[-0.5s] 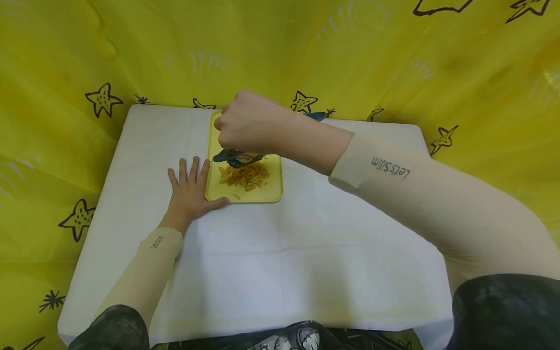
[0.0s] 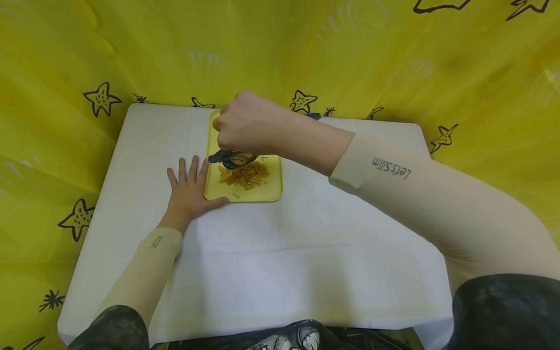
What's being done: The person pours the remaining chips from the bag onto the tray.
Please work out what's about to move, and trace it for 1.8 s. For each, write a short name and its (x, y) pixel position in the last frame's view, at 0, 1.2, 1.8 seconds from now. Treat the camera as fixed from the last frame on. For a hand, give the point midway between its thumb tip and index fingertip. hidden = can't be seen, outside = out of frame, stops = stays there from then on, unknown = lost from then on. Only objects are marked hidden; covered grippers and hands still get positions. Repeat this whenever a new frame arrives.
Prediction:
blue Lay's chip bag: (235, 157) (282, 147) (332, 145)
right hand: (241, 140) (323, 127) (365, 160)

